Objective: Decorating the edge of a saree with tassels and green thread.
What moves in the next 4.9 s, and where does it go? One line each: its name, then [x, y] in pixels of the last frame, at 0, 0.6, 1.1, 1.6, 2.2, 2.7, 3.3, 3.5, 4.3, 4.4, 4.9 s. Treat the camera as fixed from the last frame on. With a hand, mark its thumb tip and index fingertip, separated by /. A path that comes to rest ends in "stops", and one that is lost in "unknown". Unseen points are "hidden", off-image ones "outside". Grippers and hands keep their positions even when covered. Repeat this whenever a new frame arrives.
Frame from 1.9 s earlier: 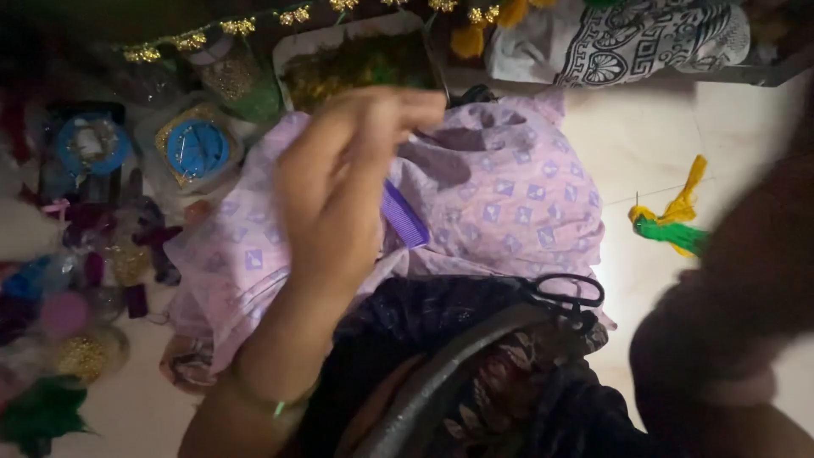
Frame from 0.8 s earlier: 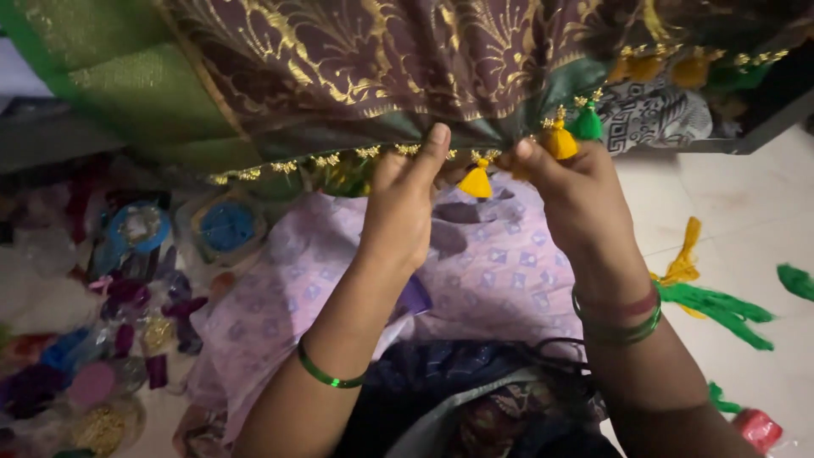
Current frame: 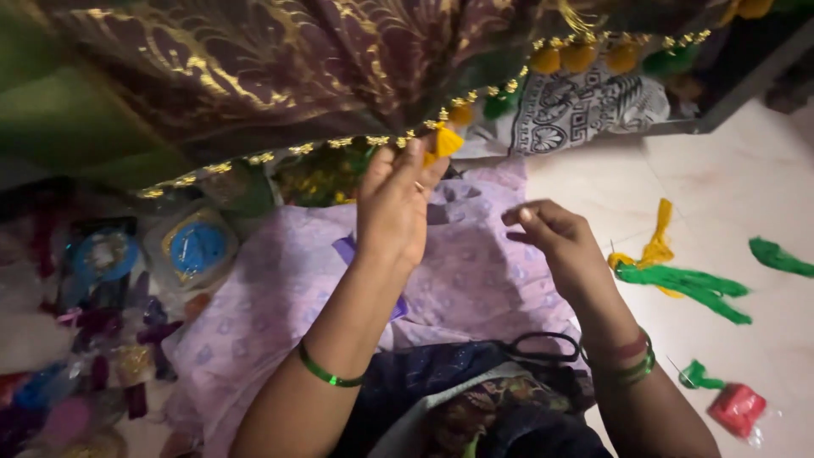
maroon and gold saree with tassels: [356, 64] [315, 89] stops
green thread bundle with needle: [687, 277] [687, 277] [687, 277] [694, 283] [690, 278] [689, 258] [399, 320] [395, 325] [336, 344] [336, 342] outside
loose green thread strands: [706, 300] [706, 300] [706, 300] [734, 274] [581, 330] stops
left hand: [416, 143]/[427, 136] [365, 169]/[395, 151] [328, 248]/[341, 242] [340, 248]/[351, 244] [339, 265]/[350, 261] [372, 259]/[383, 256] [431, 332]/[425, 309] [432, 328]/[420, 310] [411, 308]/[416, 309] [408, 307]/[414, 311] [416, 346]/[412, 319]
right hand: [526, 216]/[511, 221] [580, 264]/[579, 266] [588, 281]/[596, 274] [674, 321]/[672, 300] [626, 276]/[638, 284] [746, 273]/[743, 266] [450, 308]/[446, 308] [451, 315]/[446, 314] [448, 339]/[432, 328] [440, 352]/[412, 340] [418, 320]/[417, 311]

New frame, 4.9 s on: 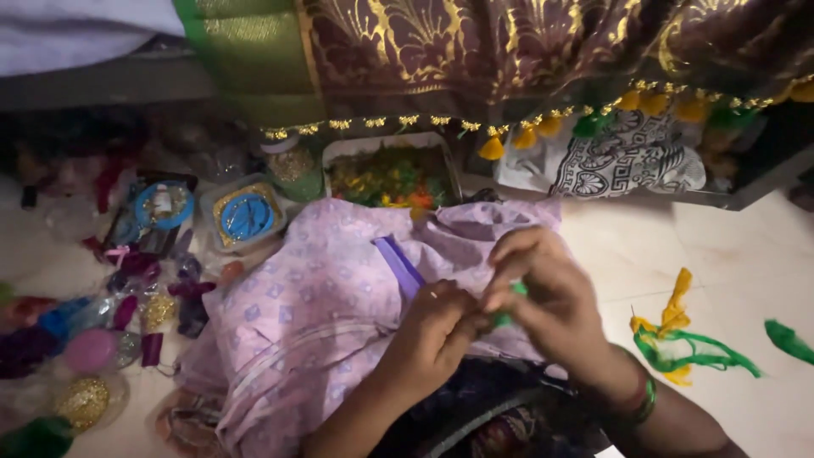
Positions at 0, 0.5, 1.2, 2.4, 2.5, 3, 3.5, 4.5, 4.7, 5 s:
green thread bundle with needle: [509, 299] [562, 226] [432, 276] [531, 179] [520, 192] [464, 256] [479, 260] [390, 189] [482, 213] [629, 279]
purple comb: [401, 267] [401, 267] [401, 267] [401, 267] [401, 267] [401, 267] [401, 267] [426, 230] [561, 235] [675, 282]
left hand: [481, 328]/[478, 302] [398, 302]/[393, 302] [527, 180]/[521, 168] [439, 265]/[440, 276] [432, 270]/[433, 278] [495, 214]/[496, 207] [478, 230]/[475, 225] [403, 181]/[406, 179] [501, 214]/[500, 209] [634, 263]/[631, 262]
right hand: [490, 302]/[492, 293] [791, 148]/[770, 135] [565, 135]/[580, 127] [708, 44]/[675, 61] [688, 54]/[667, 72] [521, 179]/[530, 172] [508, 195]/[510, 189] [441, 271]/[448, 242] [540, 272]/[529, 259] [675, 317]/[637, 294]

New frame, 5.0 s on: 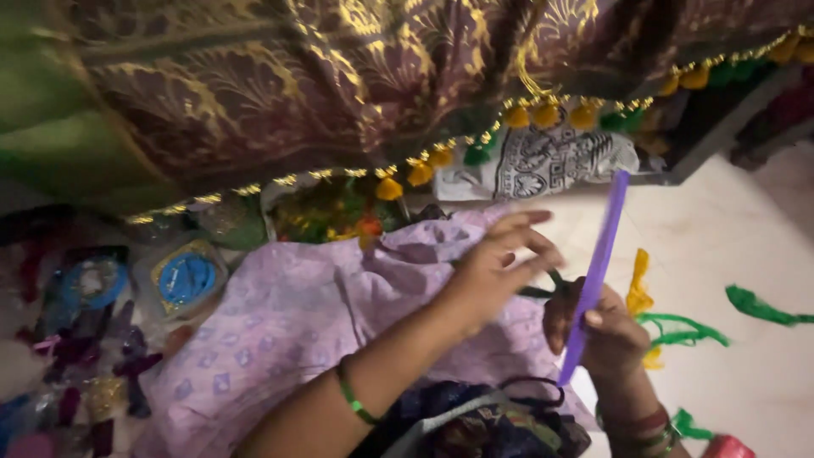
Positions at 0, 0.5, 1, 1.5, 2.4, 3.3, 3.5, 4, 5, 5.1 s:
maroon and gold saree with tassels: [331, 83] [331, 83] [331, 83] [331, 83] [331, 83] [331, 83] [331, 83] [331, 83] [329, 111] [322, 113]
green thread bundle with needle: [544, 286] [466, 283] [462, 289] [456, 290] [452, 296] [438, 298] [485, 278] [597, 243] [492, 282] [492, 282]
purple comb: [594, 277] [586, 205] [555, 209] [507, 237] [536, 233] [464, 342] [464, 342] [464, 342] [521, 353] [515, 337]
black-handled scissors: [521, 389] [521, 389] [521, 389] [521, 389] [521, 389] [521, 389] [521, 389] [521, 389] [575, 352] [565, 327]
left hand: [549, 267]/[548, 265] [394, 298]/[402, 283] [395, 313]/[397, 323] [379, 317]/[381, 328] [362, 322]/[365, 333] [460, 326]/[455, 311] [432, 313]/[432, 317] [404, 245]/[381, 195] [417, 191]/[429, 197] [411, 195]/[422, 203]
right hand: [602, 311]/[566, 292] [568, 269]/[565, 265] [555, 259]/[557, 262] [534, 291]/[534, 276] [543, 282]/[545, 271] [474, 303]/[465, 290] [602, 226]/[595, 226] [568, 240]/[564, 234] [617, 389]/[584, 364] [615, 378]/[594, 352]

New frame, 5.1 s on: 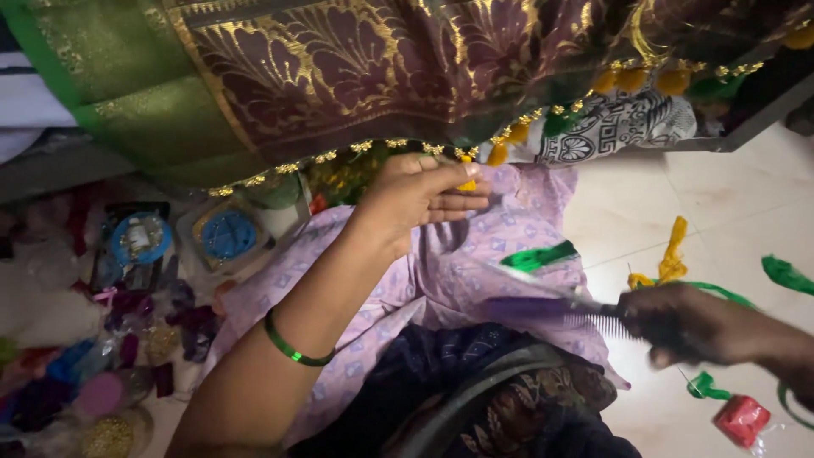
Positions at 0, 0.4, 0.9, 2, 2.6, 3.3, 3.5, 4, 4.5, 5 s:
maroon and gold saree with tassels: [388, 74] [375, 85] [380, 80] [388, 61] [388, 61] [388, 61] [388, 61] [368, 51] [367, 57] [359, 65]
green thread bundle with needle: [539, 257] [539, 257] [539, 257] [539, 257] [539, 257] [551, 248] [517, 225] [477, 223] [428, 222] [391, 211]
purple comb: [560, 313] [552, 219] [566, 240] [568, 334] [455, 307] [356, 339] [352, 315] stops
black-handled scissors: [604, 309] [603, 230] [598, 230] [548, 332] [517, 315] [488, 320] stops
left hand: [466, 165]/[474, 174] [468, 181]/[471, 190] [467, 184]/[473, 191] [431, 175]/[447, 188] [406, 288]/[408, 287] [325, 370]/[316, 348] [365, 276]/[362, 241] [413, 167]/[412, 169] [422, 174]/[419, 177] [346, 182]/[334, 184]
right hand: [651, 362]/[629, 336] [663, 295]/[651, 259] [648, 294]/[655, 262] [586, 363]/[571, 337] [559, 357]/[532, 325] [506, 286]/[497, 275] [490, 244]/[483, 233] [461, 221]/[458, 206] [452, 212]/[448, 203] [448, 203]/[449, 198]

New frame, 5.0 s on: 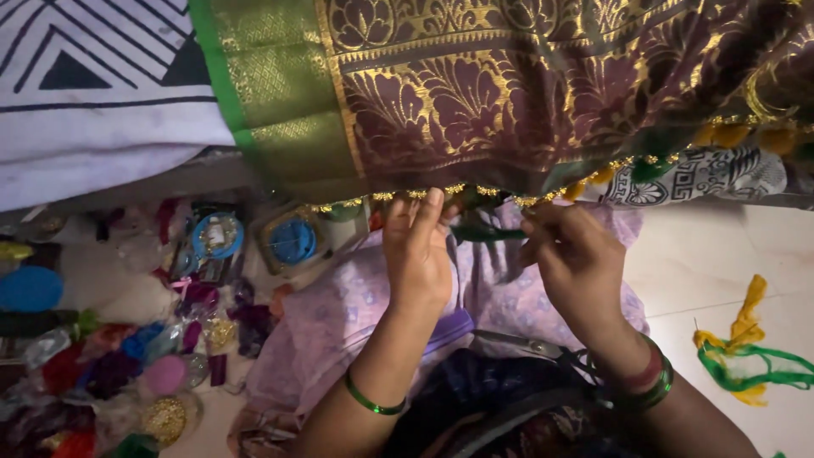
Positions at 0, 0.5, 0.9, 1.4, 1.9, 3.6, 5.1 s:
maroon and gold saree with tassels: [483, 95] [487, 97] [494, 103] [489, 102] [493, 94] [499, 100] [520, 99]
green thread bundle with needle: [487, 232] [494, 229] [507, 240] [517, 234] [530, 225] hidden [576, 228]
left hand: [429, 197]/[418, 197] [433, 197]/[425, 202] [507, 198]/[512, 217] [510, 203]/[518, 212] [516, 199]/[506, 223] [516, 224]/[528, 219] [501, 227]/[509, 220]
right hand: [527, 227]/[529, 222] [524, 227]/[525, 222] [519, 232]/[520, 226] [527, 221]/[540, 197] [542, 204]/[551, 195] unknown

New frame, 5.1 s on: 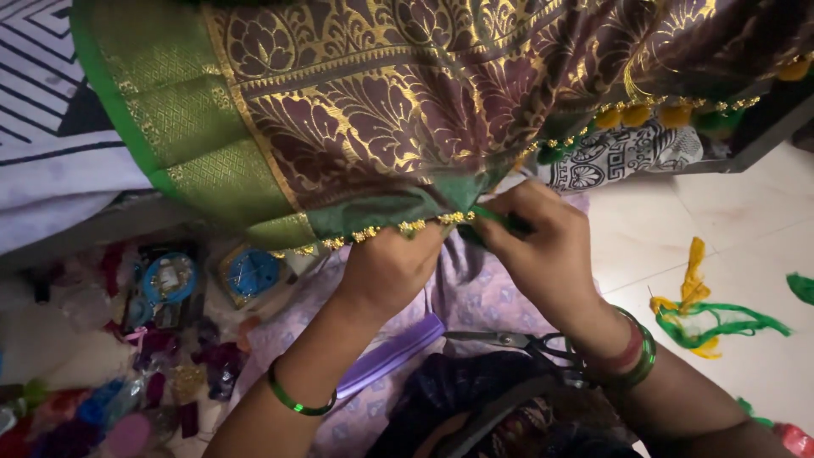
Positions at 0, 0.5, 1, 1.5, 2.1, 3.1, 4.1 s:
maroon and gold saree with tassels: [413, 108] [410, 115] [406, 117] [410, 117] [408, 117] [401, 127] [396, 124]
green thread bundle with needle: [499, 220] [458, 239] [453, 235] [486, 240] [468, 238] [464, 251] [446, 261]
left hand: [441, 229]/[447, 221] [445, 243]/[444, 236] [449, 251]/[446, 248] [439, 225]/[442, 220] [452, 229]/[461, 229] [441, 253]/[450, 240] [442, 256]/[457, 255]
right hand: [477, 224]/[484, 208] [466, 254]/[467, 241] [459, 246]/[463, 232] [465, 240]/[471, 230] [474, 252]/[481, 234] [470, 270]/[474, 252] [464, 305]/[464, 292]

